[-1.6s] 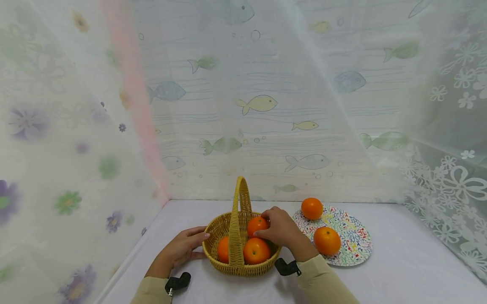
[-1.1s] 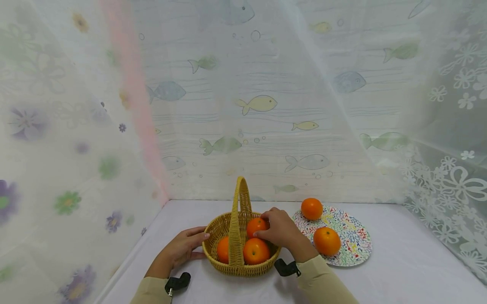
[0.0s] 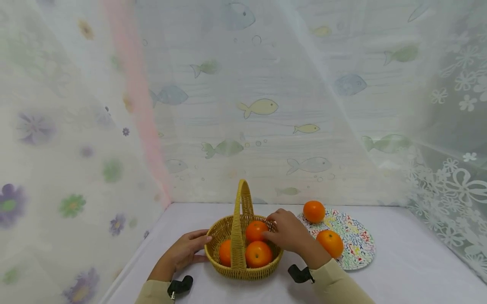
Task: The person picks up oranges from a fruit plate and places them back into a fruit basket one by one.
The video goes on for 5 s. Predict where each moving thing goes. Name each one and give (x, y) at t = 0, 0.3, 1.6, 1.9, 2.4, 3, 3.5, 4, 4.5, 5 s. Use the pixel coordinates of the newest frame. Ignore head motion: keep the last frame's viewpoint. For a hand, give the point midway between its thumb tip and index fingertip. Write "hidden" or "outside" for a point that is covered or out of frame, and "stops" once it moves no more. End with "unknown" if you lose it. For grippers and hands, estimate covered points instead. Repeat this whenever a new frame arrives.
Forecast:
orange: (330, 244) (330, 244) (330, 244) (330, 244) (330, 243) (329, 243) (329, 242) (330, 241) (328, 239) (325, 235)
right hand: (262, 228) (275, 228) (316, 223) (321, 225) (321, 238) (321, 242) (321, 241) (320, 240) (319, 238) (317, 234)

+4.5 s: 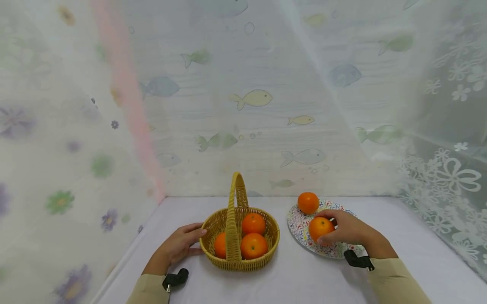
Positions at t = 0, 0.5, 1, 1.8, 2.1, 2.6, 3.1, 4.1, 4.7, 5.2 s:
orange: (322, 231) (319, 227) (314, 221) (299, 215) (298, 215) (290, 214) (282, 217) (272, 223) (267, 226) (265, 229)
right hand: (313, 229) (311, 226) (306, 220) (291, 214) (290, 214) (283, 212) (275, 215) (265, 221) (261, 223) (258, 226)

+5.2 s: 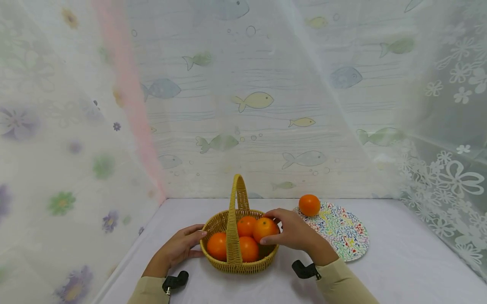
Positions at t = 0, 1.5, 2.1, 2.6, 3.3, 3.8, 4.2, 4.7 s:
orange: (266, 231) (259, 237) (260, 240) stops
right hand: (259, 228) (255, 235) (255, 238) (255, 239) (258, 235) (269, 222) (283, 209) (301, 204)

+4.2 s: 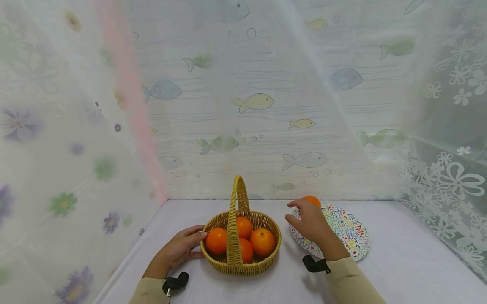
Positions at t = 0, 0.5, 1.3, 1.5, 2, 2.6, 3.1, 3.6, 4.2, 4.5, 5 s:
orange: (310, 204) (308, 206) (308, 208) (310, 209) (309, 210) (307, 213) (307, 214) (309, 216) (307, 209) (306, 208) (302, 203)
right hand: (284, 211) (301, 205) (307, 209) (307, 209) (305, 212) (302, 214) (302, 214) (306, 215) (302, 208) (299, 205) (292, 201)

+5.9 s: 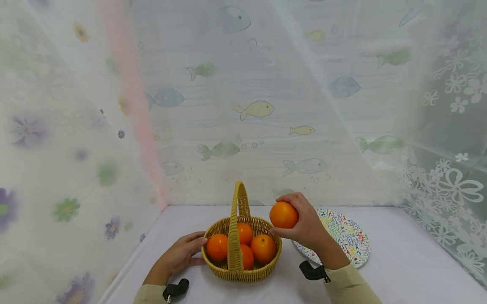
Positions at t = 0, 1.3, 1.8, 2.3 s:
orange: (284, 216) (267, 220) (255, 224) (249, 228)
right hand: (271, 216) (261, 220) (252, 223) (247, 227)

